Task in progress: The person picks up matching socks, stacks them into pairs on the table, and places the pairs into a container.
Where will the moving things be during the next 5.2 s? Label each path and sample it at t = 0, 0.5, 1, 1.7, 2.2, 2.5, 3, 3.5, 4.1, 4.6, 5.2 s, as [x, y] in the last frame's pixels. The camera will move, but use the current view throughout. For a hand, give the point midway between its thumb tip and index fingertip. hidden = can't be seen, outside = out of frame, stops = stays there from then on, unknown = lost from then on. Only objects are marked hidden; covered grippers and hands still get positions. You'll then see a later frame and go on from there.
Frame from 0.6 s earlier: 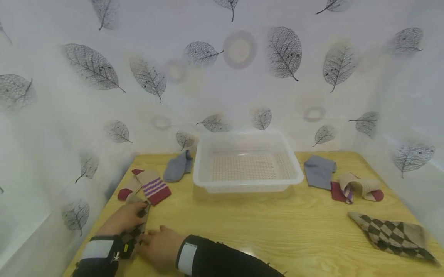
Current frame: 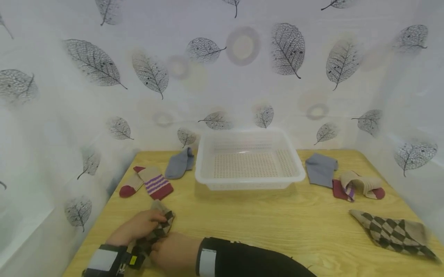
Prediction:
brown argyle sock: [154, 231] [204, 231] [248, 226] [242, 218] [242, 218] [233, 219] [258, 209] [266, 213] stops
left hand: [164, 223] [212, 229] [254, 224] [220, 225] [219, 226] [219, 226] [219, 227] [221, 226] [218, 227] [219, 209] [221, 216]
right hand: [159, 263] [197, 273] [242, 253] [233, 251] [232, 247] [240, 217] [280, 192] [308, 209] [318, 232] [317, 216] [312, 212]

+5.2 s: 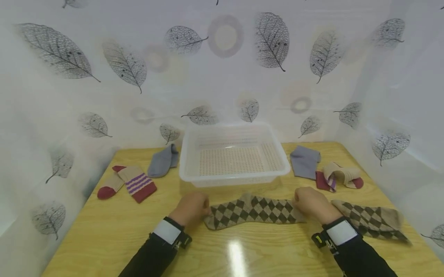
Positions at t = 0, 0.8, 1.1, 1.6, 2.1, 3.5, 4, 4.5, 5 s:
brown argyle sock: [253, 210] [246, 210] [239, 206] [233, 212] [234, 213] [235, 218] stops
brown argyle sock: [373, 221] [373, 221] [373, 221] [373, 221] [373, 221] [373, 221] [356, 216] [339, 211] [290, 190]
left hand: [208, 213] [201, 213] [191, 209] [185, 210] [187, 218] [189, 218] [190, 218] [191, 218] [216, 206]
right hand: [296, 204] [295, 205] [287, 202] [285, 200] [286, 205] [368, 197] unknown

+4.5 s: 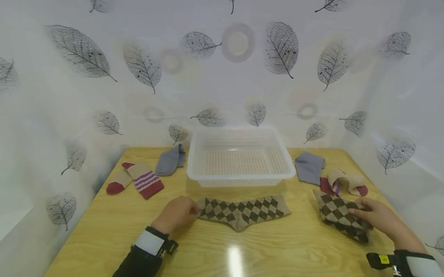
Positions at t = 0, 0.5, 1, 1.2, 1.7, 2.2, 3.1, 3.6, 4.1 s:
brown argyle sock: [343, 215] [295, 191] [257, 193] [254, 192] [256, 205] [254, 224] [242, 216] [247, 208] [247, 212]
left hand: [196, 216] [221, 206] [249, 199] [240, 189] [246, 197] [245, 192] [214, 185] [200, 199] [198, 209]
right hand: [352, 208] [303, 186] [268, 190] [265, 192] [255, 195] [249, 208] [280, 238] [292, 207] unknown

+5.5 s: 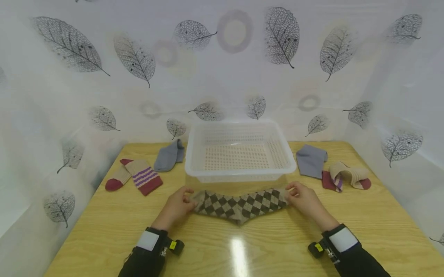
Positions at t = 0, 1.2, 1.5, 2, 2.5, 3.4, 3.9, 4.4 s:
brown argyle sock: [239, 212] [241, 208] [241, 207] [242, 203] [244, 186] [240, 151] [240, 156] [239, 162]
brown argyle sock: [239, 206] [240, 205] [241, 205] [242, 201] [243, 183] [240, 149] [239, 155] [239, 161]
left hand: [194, 198] [201, 202] [202, 196] [197, 190] [193, 182] [201, 139] unknown
right hand: [286, 193] [284, 201] [284, 197] [290, 189] [297, 178] [280, 133] [275, 142] [270, 152]

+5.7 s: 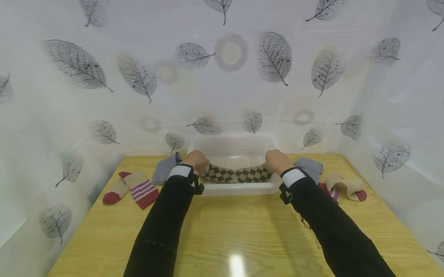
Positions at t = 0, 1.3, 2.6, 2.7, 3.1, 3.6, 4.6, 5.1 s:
beige and maroon sock with purple stripes: [132, 185] [132, 185] [155, 200] [177, 199] [205, 206] [213, 207] [234, 202] [234, 221]
left hand: [206, 165] [151, 191] [180, 202] [187, 203] [208, 207] [218, 212] [219, 220] [211, 213]
right hand: [268, 168] [240, 188] [228, 208] [226, 207] [215, 210] [226, 199] [262, 179] [277, 219]

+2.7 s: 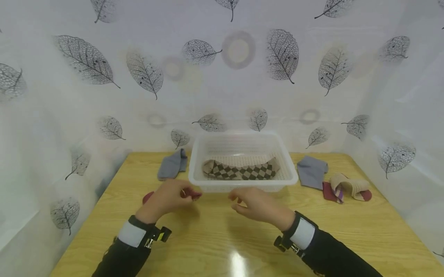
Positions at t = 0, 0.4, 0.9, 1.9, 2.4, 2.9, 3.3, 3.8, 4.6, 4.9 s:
beige and maroon sock with purple stripes: [182, 195] [210, 201] [218, 203] [238, 198] [238, 217] [239, 219] [237, 218] [238, 221] [242, 217] [243, 216]
left hand: [192, 199] [213, 203] [223, 209] [223, 216] [215, 209] [209, 214] [195, 237] [192, 239] [200, 209] [203, 207]
right hand: [230, 204] [220, 206] [231, 196] [266, 177] [280, 217] [284, 231] [276, 235] [277, 230] [284, 205] [285, 202]

